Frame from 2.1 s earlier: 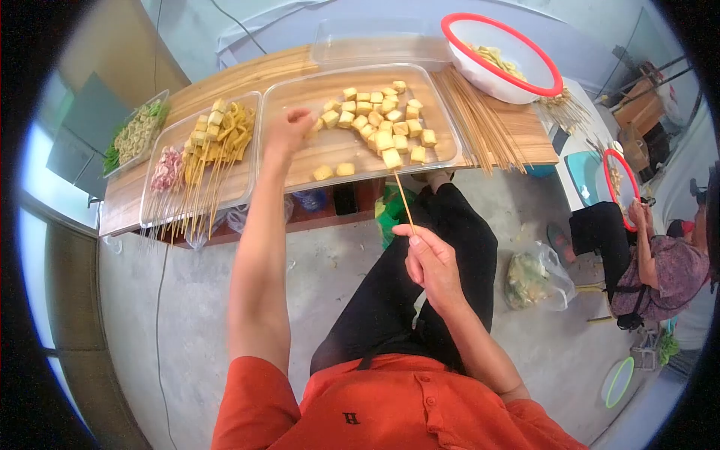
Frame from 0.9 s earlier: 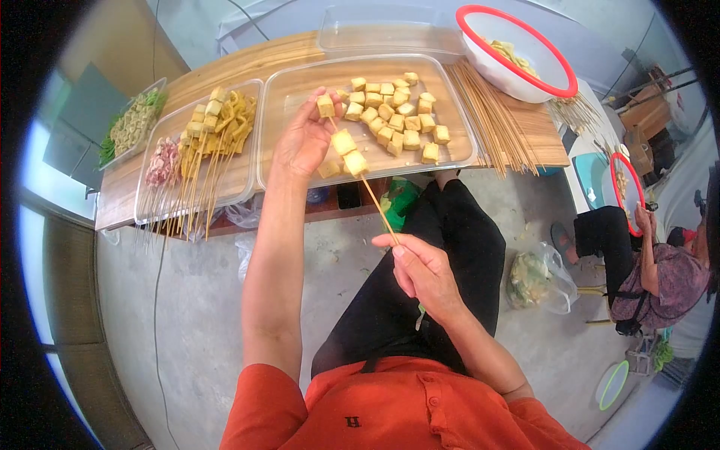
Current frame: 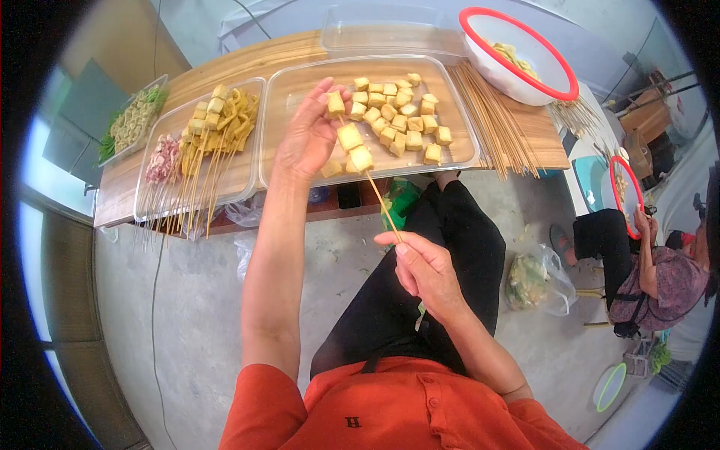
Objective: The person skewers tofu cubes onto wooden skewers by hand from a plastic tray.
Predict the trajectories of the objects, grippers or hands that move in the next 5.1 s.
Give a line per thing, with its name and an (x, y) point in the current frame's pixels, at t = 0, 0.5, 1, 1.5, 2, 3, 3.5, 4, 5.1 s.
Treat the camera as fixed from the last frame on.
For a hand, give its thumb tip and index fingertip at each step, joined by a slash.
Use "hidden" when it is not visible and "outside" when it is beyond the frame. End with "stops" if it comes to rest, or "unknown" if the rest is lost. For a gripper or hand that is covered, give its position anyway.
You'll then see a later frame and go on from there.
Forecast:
wooden skewer with tofu cubes: (375, 187) (372, 179) (372, 176) (361, 176) (348, 165) hidden hidden hidden hidden
fried tofu cube: (335, 103) (341, 104) (342, 106) (333, 109) (322, 73) (223, 92) stops
wooden skewer: hidden hidden hidden hidden hidden hidden hidden (503, 134) (474, 209)
left hand: (324, 96)/(331, 83) (330, 98)/(334, 85) (325, 95)/(348, 92) (318, 103)/(346, 97) (317, 98)/(330, 89) (329, 59)/(315, 39) (347, 96)/(344, 77) (345, 95)/(344, 79) (381, 131)/(383, 113)
right hand: (400, 246)/(379, 241) (395, 235)/(376, 231) (390, 228)/(374, 219) (381, 225)/(362, 222) (384, 228)/(365, 218) (426, 254)/(411, 252) (513, 181)/(510, 176) (500, 142)/(505, 146) (477, 225)/(473, 217)

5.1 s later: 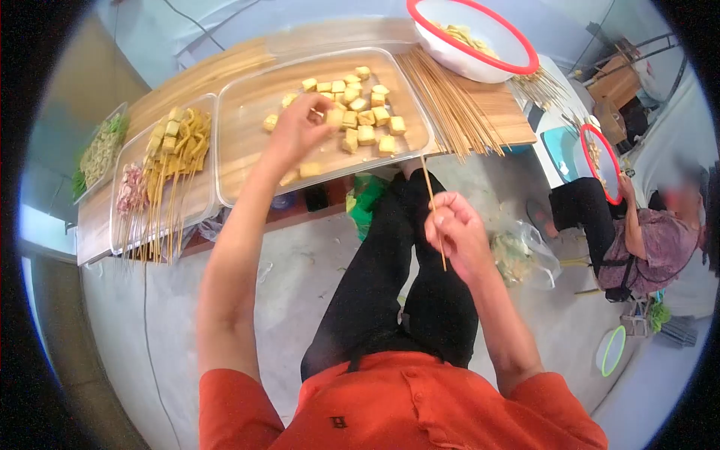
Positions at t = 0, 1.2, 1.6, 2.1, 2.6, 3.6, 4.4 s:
wooden skewer: (431, 197) (359, 175) (359, 174) (359, 173) (358, 173) (364, 166) (385, 173)
fried tofu cube: (334, 117) (303, 95) (306, 95) (309, 94) (318, 99) (334, 107) (362, 130)
fried tofu cube: (309, 170) (309, 170) (309, 170) (309, 170) (309, 170) (309, 170) (306, 122)
left hand: (329, 131)/(330, 112) (289, 92)/(300, 91) (295, 93)/(304, 91) (299, 95)/(307, 92) unknown
right hand: (436, 214)/(432, 206) (400, 238)/(387, 224) unknown

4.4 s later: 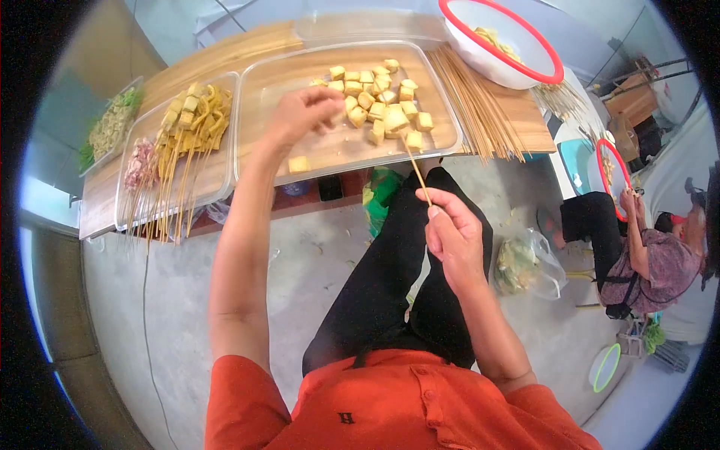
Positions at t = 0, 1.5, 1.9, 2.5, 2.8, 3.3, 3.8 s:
wooden skewer: (415, 168) (367, 176) (366, 177) (364, 175) (360, 170) (358, 165) (357, 159)
fried tofu cube: (396, 121) (346, 142) (345, 142) (344, 139) (339, 133) (332, 121) (329, 108)
fried tofu cube: (335, 108) (312, 84) (309, 84) (311, 84) (312, 85) (314, 87) (320, 86)
left hand: (343, 109)/(341, 109) (300, 83)/(309, 80) (299, 83)/(308, 76) (304, 84)/(308, 78) (304, 84)/(311, 78) (307, 85)/(314, 78) (314, 87)/(318, 76)
right hand: (432, 210)/(421, 196) (400, 233)/(387, 219) (398, 232)/(385, 220) (393, 229)/(380, 215) (386, 222)/(374, 209) (379, 208)/(368, 195) (373, 195)/(362, 183)

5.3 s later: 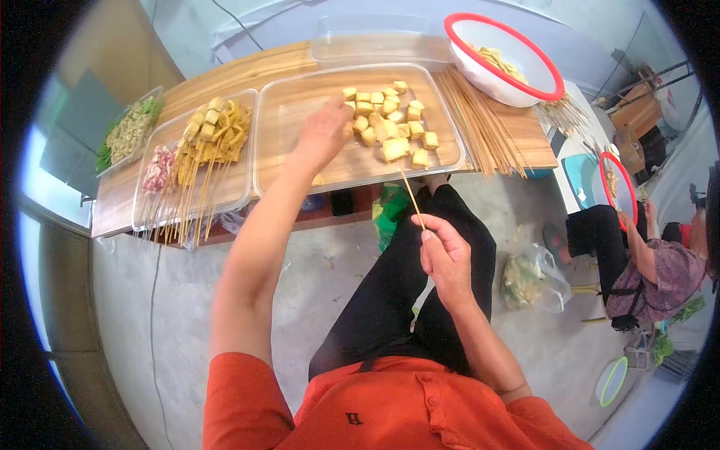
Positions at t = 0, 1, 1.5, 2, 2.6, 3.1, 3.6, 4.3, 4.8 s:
wooden skewer: (408, 187) (392, 181) (383, 179) (387, 174) (385, 168) (383, 168) (391, 166) (291, 164) (232, 167)
fried tofu cube: (394, 150) (375, 144) (365, 141) (366, 134) (366, 127) (364, 126) (370, 124) (286, 120) (235, 122)
fried tofu cube: (386, 132) (365, 125) (355, 122) (356, 116) (355, 107) (354, 106) (361, 107) (290, 106) (245, 109)
fried tofu cube: (348, 109) (336, 90) (338, 90) (344, 90) (347, 90) (342, 88) (348, 90) (245, 81) (248, 99)
left hand: (347, 129)/(346, 117) (322, 86)/(338, 91) (323, 87)/(339, 90) (328, 88)/(342, 90) (330, 90)/(348, 89) (330, 84)/(354, 84) (343, 93)/(358, 86) (254, 96)/(241, 69) (281, 109)/(274, 96)

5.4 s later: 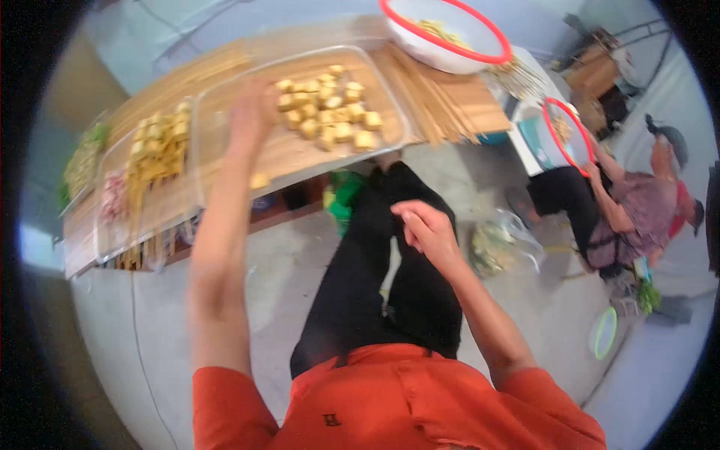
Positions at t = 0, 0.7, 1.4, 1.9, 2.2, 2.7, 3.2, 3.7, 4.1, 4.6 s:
wooden skewer: hidden hidden hidden (425, 110) (421, 108) (431, 110) (426, 115) (418, 98) (427, 105) (438, 100)
left hand: (277, 91)/(273, 82) (280, 94)/(280, 81) (280, 89)/(278, 79) (278, 96)/(277, 86) (275, 95)/(274, 87) (281, 103)/(281, 91) (265, 107)/(264, 95) (262, 107)/(260, 94) (265, 107)/(265, 95) (265, 105)/(266, 94)
right hand: (407, 214)/(395, 213) (432, 126)/(439, 128) (434, 123)/(436, 132) (433, 124)/(439, 134) (438, 123)/(439, 131) (447, 121)/(446, 129) (441, 133)/(441, 140) (444, 147)/(440, 150) (448, 128)/(446, 126) (464, 120)/(460, 115)

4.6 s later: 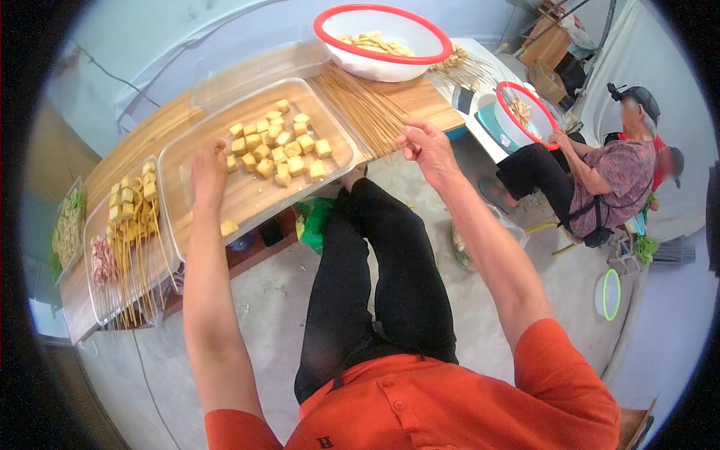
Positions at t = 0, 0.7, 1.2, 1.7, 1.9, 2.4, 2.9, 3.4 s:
wooden skewer: (380, 115) (387, 172) (332, 187) (317, 174) (297, 193) (267, 209) (261, 214) (259, 213)
fried tofu cube: hidden (224, 147) (223, 143) (208, 127) (209, 136) (201, 145) (205, 144) (207, 144)
left hand: (221, 154)/(220, 143) (226, 154)/(220, 143) (226, 148)/(222, 139) (196, 134)/(204, 129) (198, 141)/(210, 132) (184, 145)/(205, 134) (187, 143)/(207, 132) (189, 143)/(208, 133)
right hand: (409, 128)/(405, 124) (417, 198)/(399, 186) (366, 198)/(352, 209) (337, 210)/(322, 213) (320, 229)/(304, 225) (319, 273)/(302, 258) (308, 266)/(292, 254) (304, 264)/(289, 251)

